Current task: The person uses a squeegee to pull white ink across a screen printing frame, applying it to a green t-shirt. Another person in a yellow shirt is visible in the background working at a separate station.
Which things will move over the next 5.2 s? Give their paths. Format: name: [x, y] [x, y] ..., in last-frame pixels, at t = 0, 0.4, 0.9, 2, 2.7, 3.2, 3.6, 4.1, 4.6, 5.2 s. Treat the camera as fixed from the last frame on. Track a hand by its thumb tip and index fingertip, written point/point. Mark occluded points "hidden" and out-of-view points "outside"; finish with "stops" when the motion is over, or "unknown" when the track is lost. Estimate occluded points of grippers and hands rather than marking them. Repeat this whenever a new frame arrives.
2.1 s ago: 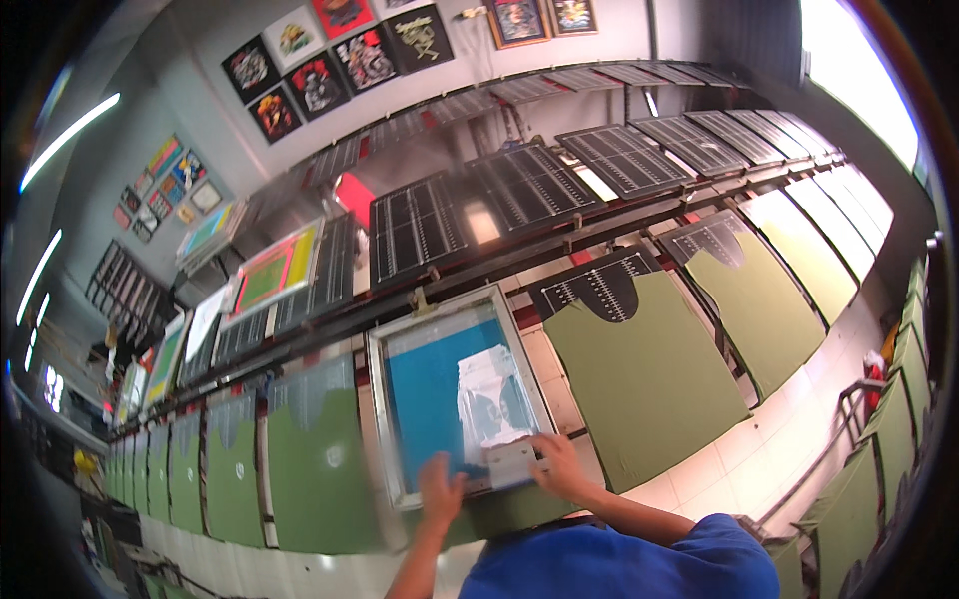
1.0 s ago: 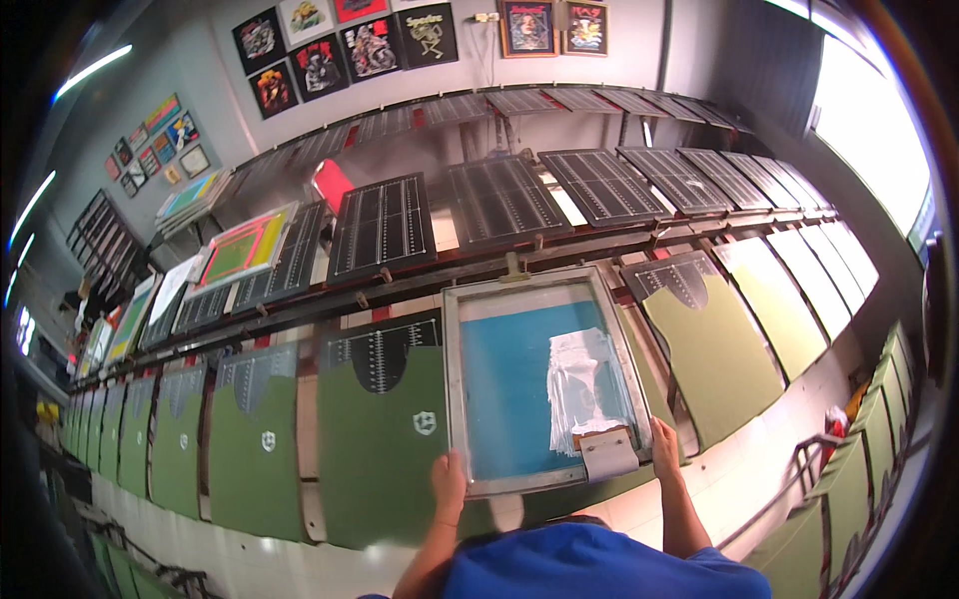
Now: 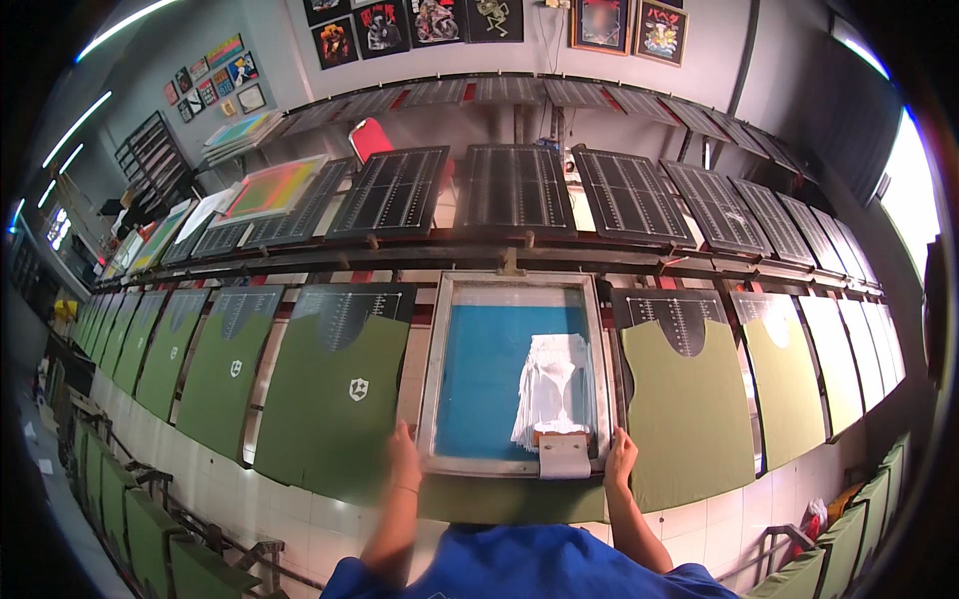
aluminium printing screen with blue mesh: [514, 371] [517, 371] [513, 372] [515, 374] [520, 370] [520, 370] [520, 370] [520, 370] [512, 368] [657, 382]
small squeegee with metal handle: [563, 454] [563, 454] [568, 447] [561, 452] [559, 419] [558, 395] [555, 423] [698, 447] stops
left hand: [400, 421]/[414, 427] [416, 421]/[414, 420] [550, 481]/[555, 491] [555, 486]/[535, 484] [554, 424]/[559, 412] [554, 396]/[560, 381] [553, 434]/[560, 417] [483, 438]/[469, 421] [405, 411]/[405, 419] [568, 440]/[558, 446]
right hand: [621, 428]/[612, 429] [618, 428]/[614, 427] [577, 471]/[573, 450] [571, 463]/[567, 446] [573, 421]/[569, 416] [571, 391]/[567, 386] [574, 428]/[569, 422] [579, 459]/[596, 433] [596, 429]/[594, 425] [731, 435]/[724, 429]

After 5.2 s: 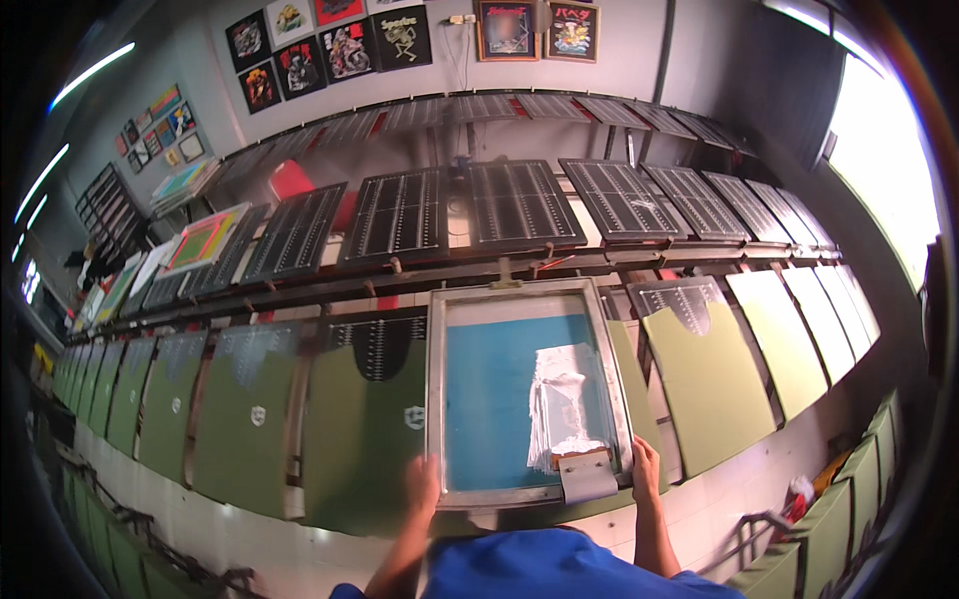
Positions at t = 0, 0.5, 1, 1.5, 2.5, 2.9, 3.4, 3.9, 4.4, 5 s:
aluminium printing screen with blue mesh: [523, 392] [562, 375] [560, 379] [560, 378] [563, 377] [571, 374] [571, 374] [571, 374] [571, 374] [555, 377]
small squeegee with metal handle: [586, 475] [586, 475] [586, 475] [586, 475] [601, 377] [609, 449] [610, 411] [597, 369] [612, 438] [597, 447]
left hand: [431, 455]/[430, 460] [487, 433]/[478, 439] [452, 449]/[463, 448] [538, 442]/[535, 443] [612, 468]/[620, 474] [619, 451]/[613, 438] [609, 419]/[617, 401] [603, 374]/[606, 362] [616, 466]/[616, 447] [469, 440]/[463, 448]
right hand: [632, 441]/[627, 434] [659, 412]/[652, 407] [667, 409]/[654, 410] [658, 415]/[659, 407] [621, 376]/[615, 373] [631, 445]/[625, 436] [627, 413]/[620, 406] [612, 369]/[607, 367] [628, 465]/[620, 443] [638, 415]/[632, 415]

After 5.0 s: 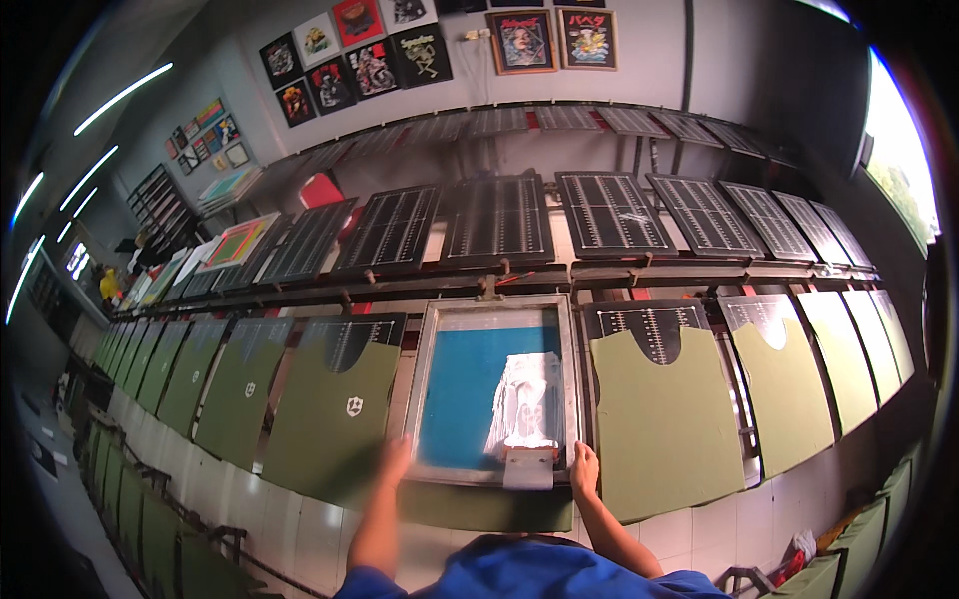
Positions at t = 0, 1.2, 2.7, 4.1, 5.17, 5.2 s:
aluminium printing screen with blue mesh: [493, 391] [662, 379] [656, 380] [674, 375] stops
small squeegee with metal handle: [529, 467] [529, 467] [700, 429] [708, 425] [709, 407] [709, 395]
left hand: [406, 436]/[406, 443] [584, 437]/[564, 440] [685, 462]/[692, 471] [701, 434]/[709, 418] [696, 419]/[702, 406] [694, 405]/[700, 394]
right hand: [577, 442]/[576, 442] [737, 419]/[727, 423] [716, 427]/[712, 421] [716, 430]/[710, 422] [709, 415]/[705, 412] [706, 403]/[704, 401]

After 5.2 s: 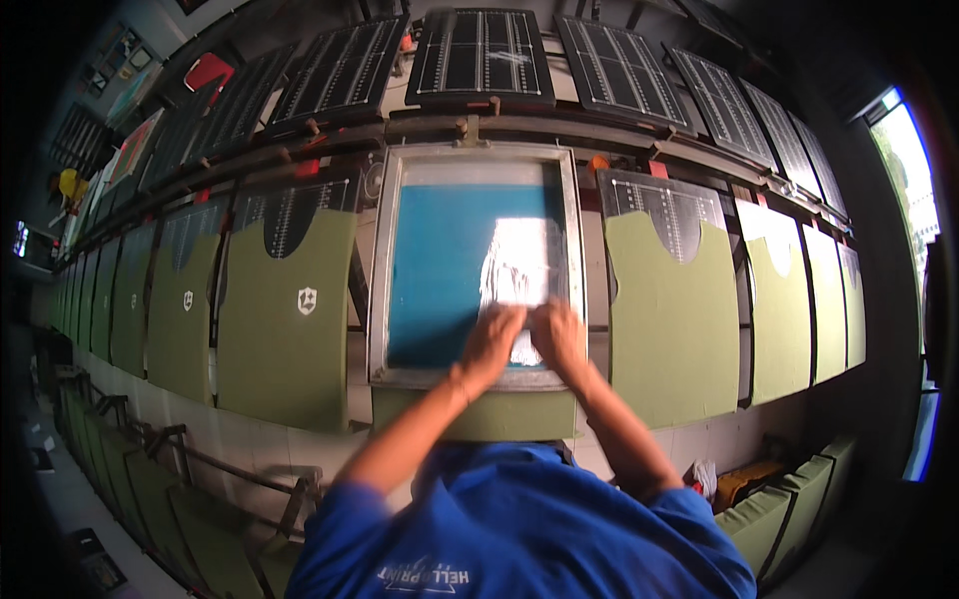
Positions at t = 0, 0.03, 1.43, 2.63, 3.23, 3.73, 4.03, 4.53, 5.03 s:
aluminium printing screen with blue mesh: [478, 264] [478, 264] [479, 265] [515, 256] [517, 258] [513, 256] stops
small squeegee with metal handle: [527, 317] [531, 301] [528, 385] [528, 385] [528, 385] [528, 385] [537, 375] [565, 245] [534, 368]
left hand: [512, 327]/[525, 312] [513, 307]/[525, 294] [391, 318]/[387, 333] [408, 304]/[412, 308] [387, 308]/[402, 317] [450, 336]/[454, 338] [534, 397]/[535, 410] [536, 383]/[542, 401] [517, 390]/[503, 379]
right hand: [541, 322]/[537, 317] [541, 304]/[538, 301] [598, 322]/[582, 327] [632, 363]/[619, 386] [629, 360]/[617, 376] [587, 362]/[608, 346] [559, 395]/[559, 365] [588, 255]/[585, 243] [554, 382]/[553, 365]

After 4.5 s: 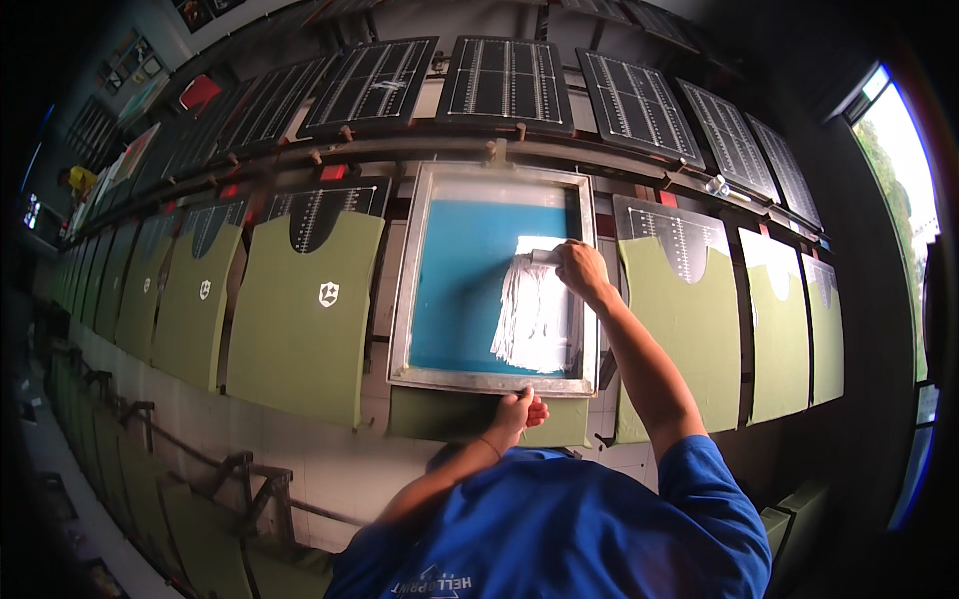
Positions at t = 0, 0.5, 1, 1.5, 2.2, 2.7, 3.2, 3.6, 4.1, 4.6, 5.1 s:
aluminium printing screen with blue mesh: [496, 276] [497, 276] [497, 276] [497, 276] [497, 276] [497, 276] [486, 282] [487, 281] [640, 303] [666, 298] [653, 295]
small squeegee with metal handle: [548, 258] [536, 365] [544, 291] [544, 281] [539, 276] [529, 345] [663, 374] stops
left hand: [529, 386]/[537, 401] [520, 391]/[505, 383] [532, 293]/[542, 286] [536, 283]/[542, 279] [538, 277]/[541, 273] [520, 387]/[528, 367] [395, 321]/[384, 324] [390, 330]/[387, 330] [526, 352]/[511, 350] [566, 340]/[561, 344] [559, 340]/[556, 346]
right hand: [563, 266]/[559, 256] [553, 377]/[549, 363] [560, 294]/[554, 292] [558, 282]/[555, 282] [556, 277]/[555, 277] [544, 388]/[538, 362] [583, 342]/[581, 339] [587, 347]/[579, 361] [700, 374]/[689, 384] [721, 349]/[713, 361] [703, 351]/[694, 359]

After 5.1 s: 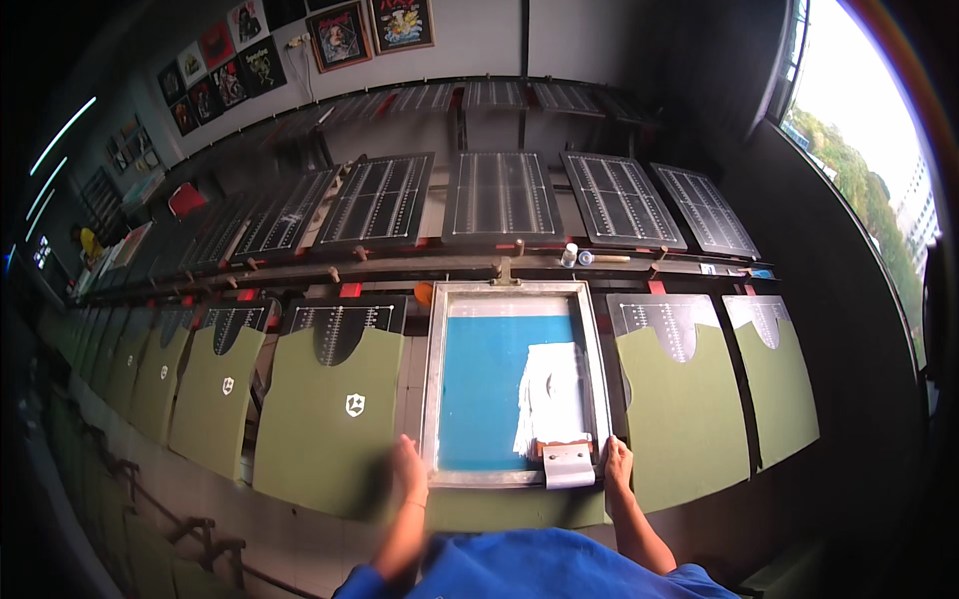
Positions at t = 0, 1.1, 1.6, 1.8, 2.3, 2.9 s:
small squeegee with metal handle: [566, 464] [556, 372] [555, 463] [551, 428] [550, 467] [554, 450]
left hand: [401, 435]/[414, 443] [546, 479]/[556, 491] [544, 495]/[528, 484] [551, 444]/[555, 430] [539, 477]/[551, 458] [545, 457]/[553, 440]
right hand: [612, 439]/[602, 450] [569, 377]/[566, 371] [567, 472]/[562, 456] [566, 435]/[562, 426] [563, 469]/[559, 461] [567, 449]/[558, 442]

